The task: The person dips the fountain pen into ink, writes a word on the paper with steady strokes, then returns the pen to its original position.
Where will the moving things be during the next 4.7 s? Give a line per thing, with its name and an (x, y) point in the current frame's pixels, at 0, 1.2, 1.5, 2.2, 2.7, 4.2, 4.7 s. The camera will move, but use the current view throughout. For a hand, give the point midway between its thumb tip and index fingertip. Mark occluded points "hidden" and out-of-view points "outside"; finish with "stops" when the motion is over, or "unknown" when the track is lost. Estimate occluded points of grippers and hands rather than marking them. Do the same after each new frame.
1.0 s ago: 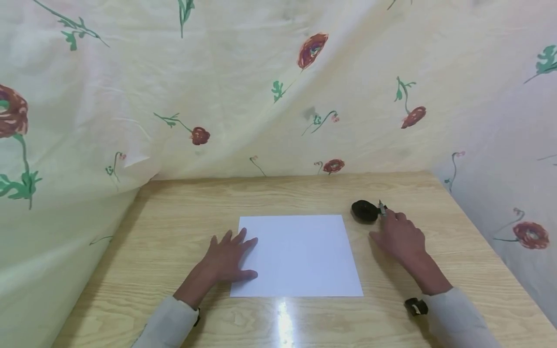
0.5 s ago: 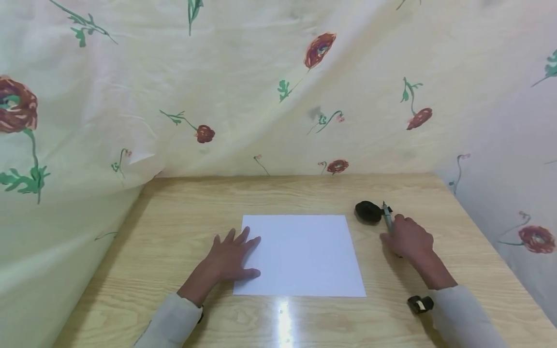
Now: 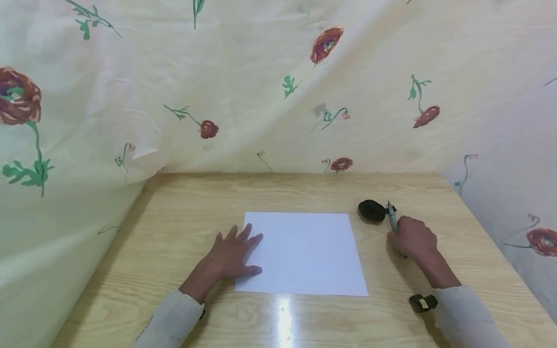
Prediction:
grey fountain pen: (393, 220) (401, 200) (402, 198) (410, 200) (416, 209) (418, 219) (415, 225)
right hand: (406, 236) (414, 206) (417, 202) (423, 199) (430, 205) (411, 202) (400, 204)

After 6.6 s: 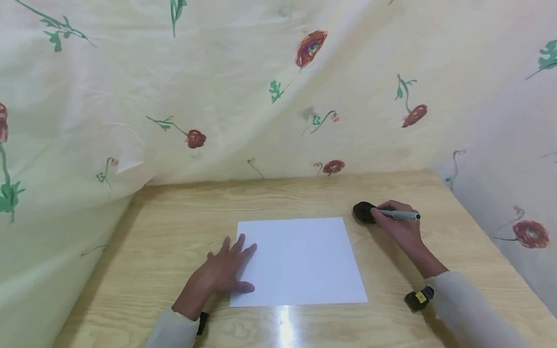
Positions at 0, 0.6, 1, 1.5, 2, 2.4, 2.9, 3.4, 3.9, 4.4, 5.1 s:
grey fountain pen: (395, 214) (399, 214) (400, 216) (391, 219) (367, 221) (346, 221) (328, 224) (314, 224) (304, 224) (287, 222) (279, 226)
right hand: (382, 211) (387, 210) (388, 209) (375, 209) (351, 211) (331, 213) (314, 217) (302, 218) (292, 219) (277, 226) (270, 233)

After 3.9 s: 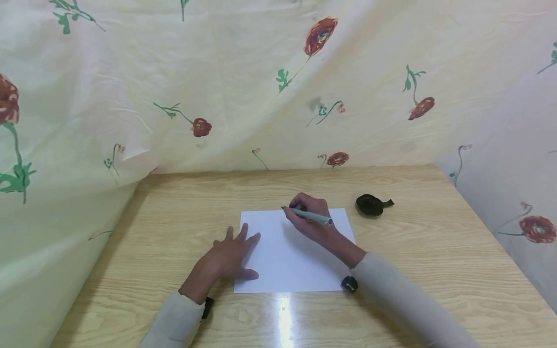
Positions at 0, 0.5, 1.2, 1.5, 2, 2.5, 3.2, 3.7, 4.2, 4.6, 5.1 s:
grey fountain pen: (308, 215) (291, 212) (283, 216) stops
right hand: (296, 210) (282, 217) (274, 223) (273, 225) stops

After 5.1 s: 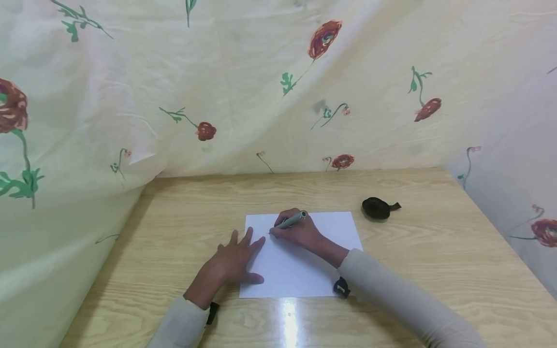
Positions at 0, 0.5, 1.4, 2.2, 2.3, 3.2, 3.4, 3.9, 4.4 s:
grey fountain pen: (289, 222) (293, 222) (305, 220) (317, 220) (320, 220) (346, 220) (353, 221) stops
right hand: (281, 231) (284, 230) (296, 230) (308, 230) (310, 229) (334, 230) (340, 230) stops

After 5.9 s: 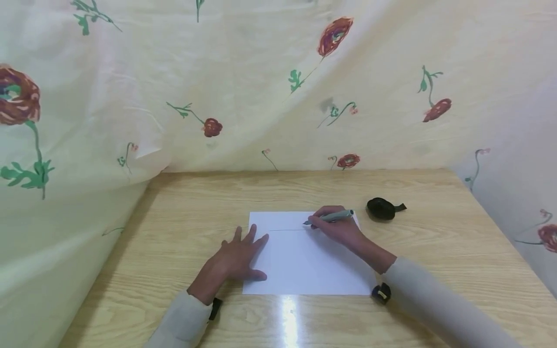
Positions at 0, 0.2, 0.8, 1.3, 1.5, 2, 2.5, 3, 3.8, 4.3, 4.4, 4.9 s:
grey fountain pen: (330, 217) (324, 218) (322, 215) (322, 214) (321, 215) (321, 215) (321, 216) (321, 217) (319, 221) (318, 226) (318, 226) (316, 231)
right hand: (319, 221) (313, 220) (313, 217) (313, 217) (313, 216) (313, 217) (313, 218) (312, 219) (311, 223) (310, 228) (310, 229) (309, 234)

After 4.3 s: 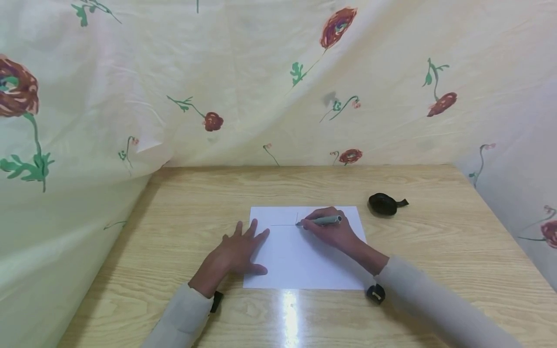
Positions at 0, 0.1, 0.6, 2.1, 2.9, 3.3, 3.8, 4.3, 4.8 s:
grey fountain pen: (319, 221) (319, 222) (317, 227) (298, 261) (298, 261) (300, 257) (311, 238) (319, 222) (320, 222)
right hand: (311, 224) (311, 225) (310, 230) (286, 263) (287, 262) (288, 260) (301, 240) (310, 224) (310, 224)

